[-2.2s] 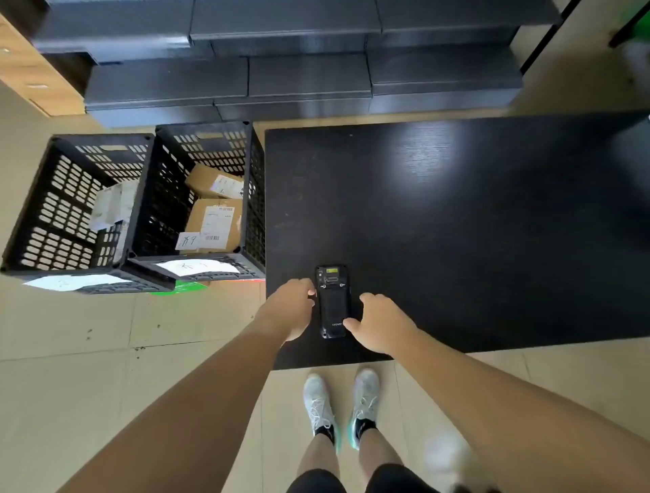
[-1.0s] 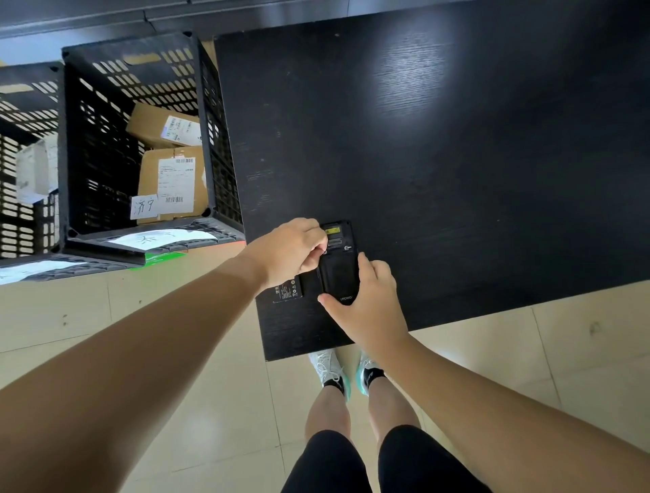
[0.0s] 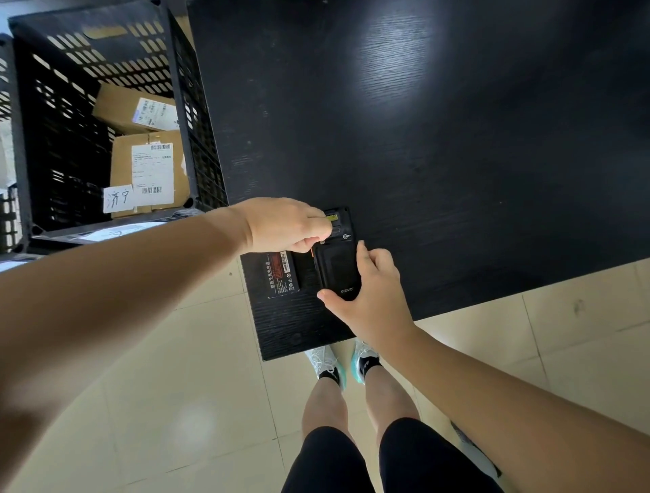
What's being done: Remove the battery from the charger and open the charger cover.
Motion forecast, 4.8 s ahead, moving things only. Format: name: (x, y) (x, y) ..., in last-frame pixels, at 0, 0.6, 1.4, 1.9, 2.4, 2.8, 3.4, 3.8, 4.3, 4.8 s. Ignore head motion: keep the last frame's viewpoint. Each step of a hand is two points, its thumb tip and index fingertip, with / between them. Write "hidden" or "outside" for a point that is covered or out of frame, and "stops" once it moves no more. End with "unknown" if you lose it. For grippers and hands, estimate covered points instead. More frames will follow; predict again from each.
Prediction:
left hand: (305, 231)/(306, 238) (316, 243)/(317, 227) (368, 271)/(305, 245) (366, 273)/(304, 247) (367, 272)/(305, 245) (368, 272)/(305, 246) (357, 289)/(312, 248) (355, 291)/(312, 250) (346, 282)/(314, 251) (345, 279)/(317, 253)
right hand: (322, 288)/(363, 236) (338, 277)/(367, 235) (355, 238)/(351, 238) (356, 233)/(361, 238) (353, 228)/(348, 229) unknown

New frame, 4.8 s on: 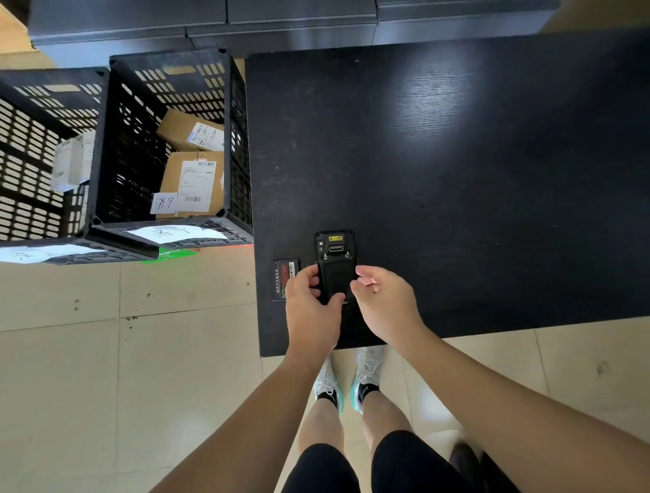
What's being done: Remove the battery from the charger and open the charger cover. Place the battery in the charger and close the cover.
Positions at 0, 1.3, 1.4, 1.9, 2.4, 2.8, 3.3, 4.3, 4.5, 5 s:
black battery cover: (337, 282) (407, 274) stops
left hand: (341, 292)/(320, 267) (407, 298)/(394, 267) (408, 297)/(392, 265) (323, 301)/(318, 279) (326, 299)/(319, 276) (325, 302)/(313, 285) (326, 303)/(319, 285) (331, 291)/(324, 281) stops
right hand: (358, 282)/(355, 269) (419, 279)/(426, 263) (421, 278)/(429, 263) (352, 295)/(356, 269) (353, 300)/(356, 275) (352, 299)/(359, 281) (352, 299)/(356, 278) (353, 290)/(353, 277) (350, 289)/(353, 277) (353, 289)/(355, 272)

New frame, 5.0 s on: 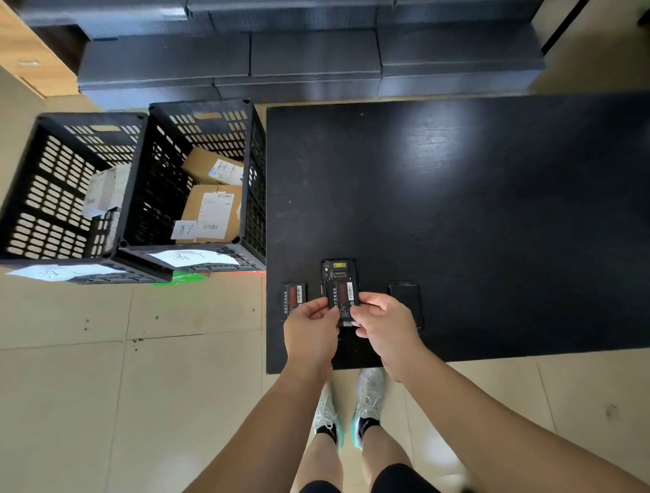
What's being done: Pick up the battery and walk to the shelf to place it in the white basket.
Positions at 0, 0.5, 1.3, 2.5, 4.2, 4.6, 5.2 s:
black battery with red and white label: (342, 301) (391, 189) hidden hidden outside outside outside
left hand: (335, 310)/(330, 299) (375, 206)/(367, 187) unknown
right hand: (354, 310)/(357, 296) (408, 215)/(413, 188) unknown

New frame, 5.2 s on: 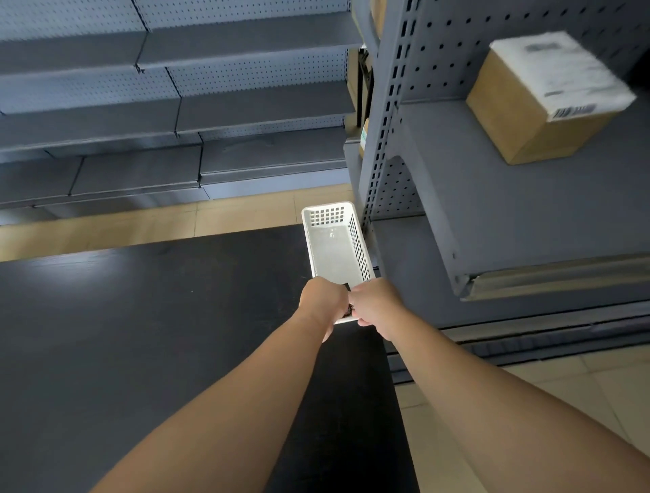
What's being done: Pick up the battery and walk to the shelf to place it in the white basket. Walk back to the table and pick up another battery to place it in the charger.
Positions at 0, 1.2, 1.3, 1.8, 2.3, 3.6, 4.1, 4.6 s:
left hand: (332, 312)/(338, 312) outside unknown
right hand: (352, 298)/(352, 303) outside outside unknown

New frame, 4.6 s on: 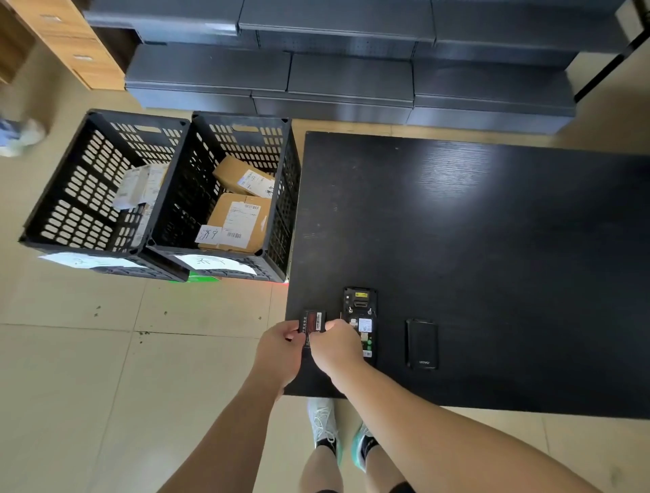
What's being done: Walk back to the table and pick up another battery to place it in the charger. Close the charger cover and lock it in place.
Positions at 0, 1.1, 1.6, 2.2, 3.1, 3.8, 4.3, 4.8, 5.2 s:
black battery cover: (421, 344) (421, 344) (421, 344) (421, 344) (424, 343) (383, 331) (360, 335) stops
black battery with red and white label: (314, 326) (360, 339) (359, 336) (358, 336) (359, 337) hidden hidden hidden hidden
left hand: (297, 335)/(304, 325) (345, 353)/(353, 341) (343, 346)/(347, 335) (351, 347)/(339, 335) (423, 361)/(406, 337) (375, 334)/(366, 324) (351, 341)/(344, 329) stops
right hand: (317, 335)/(319, 335) (371, 354)/(372, 341) (369, 351)/(372, 340) (370, 352)/(379, 341) (441, 359)/(440, 343) (392, 338)/(399, 331) (369, 343)/(376, 334) stops

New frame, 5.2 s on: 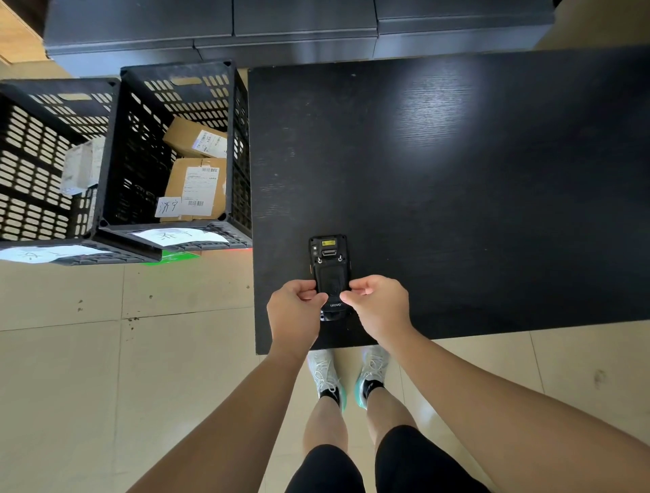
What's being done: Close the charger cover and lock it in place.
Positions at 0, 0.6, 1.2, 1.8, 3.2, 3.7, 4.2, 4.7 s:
left hand: (323, 293)/(313, 282) (320, 262)/(307, 257) (314, 260)/(312, 256) (309, 256)/(311, 259) (336, 275)/(307, 261) (333, 276)/(308, 262) stops
right hand: (344, 293)/(350, 284) (336, 262)/(350, 256) (331, 265)/(348, 256) (330, 265)/(347, 257) (348, 258)/(347, 260) (348, 255)/(354, 260) (350, 258)/(356, 261) (348, 261)/(352, 264)

